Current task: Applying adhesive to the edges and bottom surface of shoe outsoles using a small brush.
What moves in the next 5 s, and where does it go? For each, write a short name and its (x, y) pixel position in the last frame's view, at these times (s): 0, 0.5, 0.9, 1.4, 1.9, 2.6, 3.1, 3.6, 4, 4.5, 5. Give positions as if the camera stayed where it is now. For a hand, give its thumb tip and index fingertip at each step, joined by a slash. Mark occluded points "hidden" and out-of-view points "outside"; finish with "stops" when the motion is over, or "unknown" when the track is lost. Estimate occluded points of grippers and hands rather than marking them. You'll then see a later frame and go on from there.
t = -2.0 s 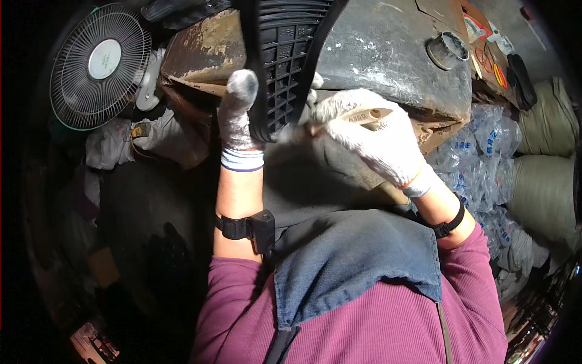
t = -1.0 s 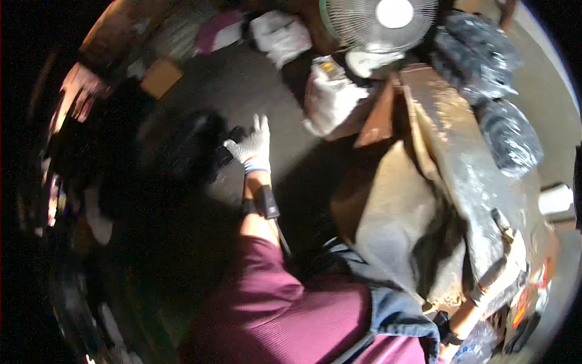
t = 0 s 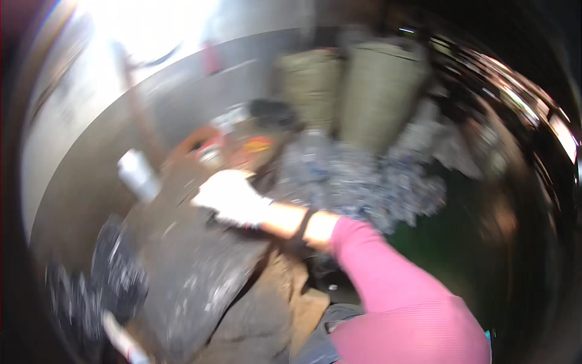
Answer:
clear plastic bag: (120, 268) (120, 268) (120, 268) (224, 322) (228, 319) (231, 329) (226, 347) (247, 329) (251, 302) (246, 335) (253, 331)
stack of black outsoles: (120, 268) (120, 268) (120, 268) (224, 322) (226, 321) (230, 331) (223, 350) (246, 334) (252, 310) (244, 339) (250, 335)
left hand: (113, 302)/(111, 294) (108, 281)/(115, 282) (138, 299)/(138, 295) (226, 363)/(196, 352) (207, 297)/(182, 288) (271, 345)/(248, 344) outside (262, 310)/(251, 307) (206, 290)/(189, 286) (201, 308)/(196, 308) (184, 301)/(182, 301)
right hand: (224, 206)/(215, 200) (208, 280)/(205, 276) (205, 268)/(199, 260) (196, 285)/(194, 250) (208, 277)/(196, 254) (220, 285)/(206, 272) (213, 326)/(189, 305) (207, 288)/(200, 287) (179, 262)/(179, 260) (195, 296)/(185, 279) (194, 299)/(194, 289)

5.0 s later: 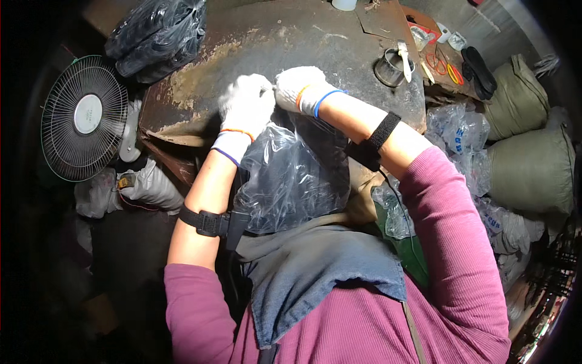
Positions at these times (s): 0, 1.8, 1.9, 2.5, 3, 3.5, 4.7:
small wooden-handled brush: (405, 61) (405, 61) (405, 61) (405, 61) (405, 61) (398, 60) (384, 58)
clear plastic bag: (291, 173) (264, 90) (250, 45) (411, 12) hidden hidden hidden
stack of black outsoles: (291, 173) (283, 119) stops
black rubber outsole: hidden (232, 127) (232, 127) (232, 127) (240, 127) (196, 53) (229, 77)
left hand: (269, 92)/(265, 91) (190, 64)/(203, 53) (168, 18)/(183, 6) (199, 116)/(200, 100) (229, 124)/(237, 119) (180, 106)/(173, 86) (208, 94)/(261, 74)
right hand: (279, 99)/(285, 93) (321, 20)/(313, 24) outside (487, 43)/(494, 25) (449, 61)/(440, 52) (396, 65)/(399, 62) (395, 64)/(392, 59)

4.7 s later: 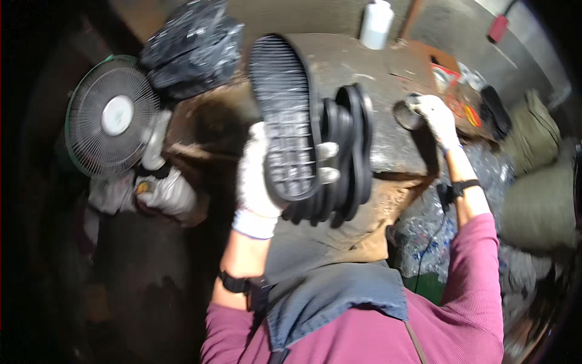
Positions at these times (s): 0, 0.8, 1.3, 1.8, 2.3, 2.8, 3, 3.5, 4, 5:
small wooden-handled brush: (416, 103) (398, 71) (361, 118) (348, 175) (390, 82) (384, 78) (366, 78) (339, 113) (324, 129) (310, 169)
black rubber outsole: (284, 118) (354, 142) (334, 140) (310, 129) (333, 137) (341, 153) (338, 151) (311, 146) (304, 146) (247, 147)
left hand: (253, 123)/(306, 111) (303, 130)/(352, 136) (288, 128)/(344, 132) (276, 112)/(302, 110) (295, 130)/(321, 127) (292, 137)/(345, 150) (288, 131)/(342, 140) (273, 138)/(322, 145) (274, 137)/(318, 130) (223, 133)/(268, 121)
right hand: (425, 109)/(423, 104) (418, 81)/(415, 69) (365, 126)/(365, 112) (355, 179)/(351, 158) (390, 83)/(388, 70) (378, 83)/(373, 71) (362, 86)/(355, 72) (355, 118)/(349, 102) (337, 145)/(328, 133) (310, 175)/(303, 160)

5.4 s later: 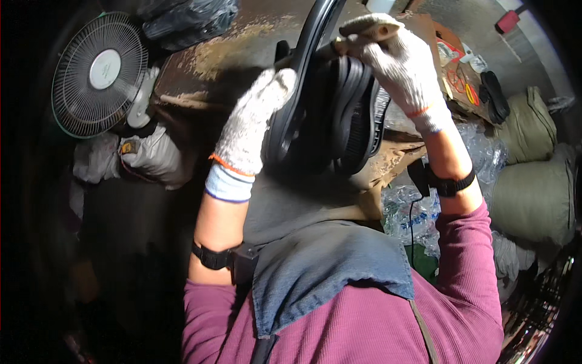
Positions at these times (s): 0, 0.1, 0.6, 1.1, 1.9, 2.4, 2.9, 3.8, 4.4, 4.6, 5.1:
small wooden-handled brush: (353, 42) (362, 23) (365, 23) (353, 21) (297, 92) (306, 145) (281, 126) (344, 36) (367, 46) (454, 85) (435, 70)
black rubber outsole: (300, 77) (306, 85) (305, 92) (301, 99) (282, 90) (230, 58) (254, 72) (217, 194) hidden hidden hidden
black rubber outsole: hidden hidden hidden hidden hidden hidden hidden hidden (250, 116) (250, 116) (272, 103)
left hand: (279, 101)/(287, 83) (292, 99)/(303, 87) (262, 99)/(303, 104) (251, 93)/(313, 94) (245, 97)/(281, 80) (179, 81)/(258, 60) (227, 85)/(249, 86) (192, 205)/(229, 196) (177, 180)/(178, 163) (254, 120)/(251, 110) (260, 119)/(257, 111)
right hand: (349, 44)/(344, 31) (362, 26)/(358, 15) (353, 26)/(358, 18) (350, 26)/(349, 16) (306, 108)/(295, 91) (320, 150)/(311, 137) (273, 133)/(270, 115) (364, 32)/(352, 25) (398, 60)/(399, 45) (465, 97)/(460, 83) (444, 71)/(442, 65)

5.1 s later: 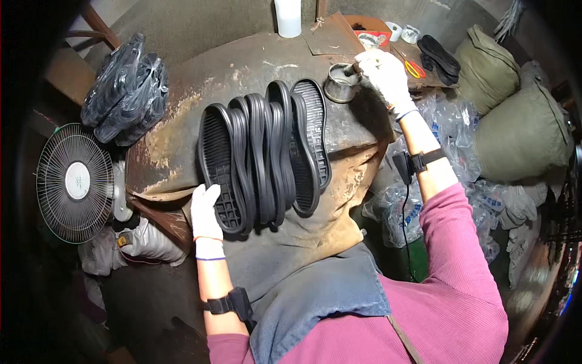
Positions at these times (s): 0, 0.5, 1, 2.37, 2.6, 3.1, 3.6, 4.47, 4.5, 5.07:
small wooden-handled brush: (357, 67) (346, 74) (390, 61) (282, 185) (300, 128) (309, 83) (299, 65) (242, 170) (239, 181) (238, 209)
black rubber outsole: (221, 168) (192, 171) (221, 115) (251, 143) (261, 143) (267, 157) (253, 158) (234, 162) (231, 163) (199, 153)
left hand: (215, 188)/(212, 179) (177, 201)/(193, 177) (183, 132)/(248, 99) (232, 173)/(232, 141) (234, 175)/(237, 150) (229, 163)/(273, 158) (210, 152)/(265, 137) (198, 170)/(235, 143) (198, 170)/(236, 144) (166, 174)/(196, 148)
right hand: (367, 64)/(363, 59) (348, 75)/(344, 72) (405, 64)/(398, 61) (286, 185)/(278, 171) (306, 123)/(299, 112) (309, 85)/(301, 81) (299, 66)/(294, 57) (253, 182)/(238, 175) (252, 193)/(237, 186) (243, 199)/(234, 187)

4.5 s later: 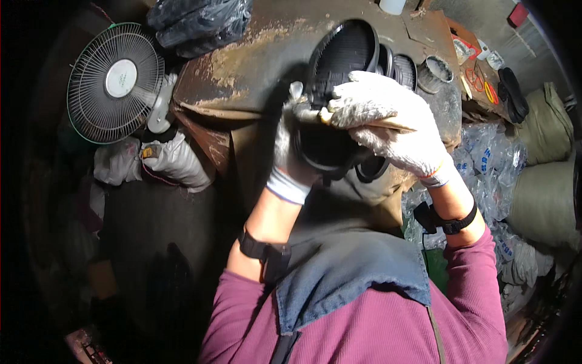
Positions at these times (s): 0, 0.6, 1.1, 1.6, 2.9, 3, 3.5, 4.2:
small wooden-handled brush: (344, 117) (334, 144) (376, 78) (358, 61) (451, 67) (447, 66) (355, 40) (471, 41)
black rubber outsole: (335, 98) (300, 76) (324, 102) (223, 202) hidden hidden hidden hidden
black rubber outsole: hidden hidden hidden hidden (296, 111) (280, 104) (307, 74) (302, 78)
left hand: (290, 93)/(345, 83) (253, 83)/(292, 72) (319, 122)/(327, 104) (200, 219)/(231, 206) (301, 123)/(292, 110) (280, 118)/(276, 106) (305, 94)/(309, 77) (257, 91)/(279, 70)
right hand: (351, 135)/(342, 122) (346, 136)/(337, 122) (370, 89)/(363, 78) (373, 58)/(367, 50) (458, 65)/(456, 60) (457, 66)/(455, 61) (356, 41)/(355, 21) (470, 44)/(470, 34)

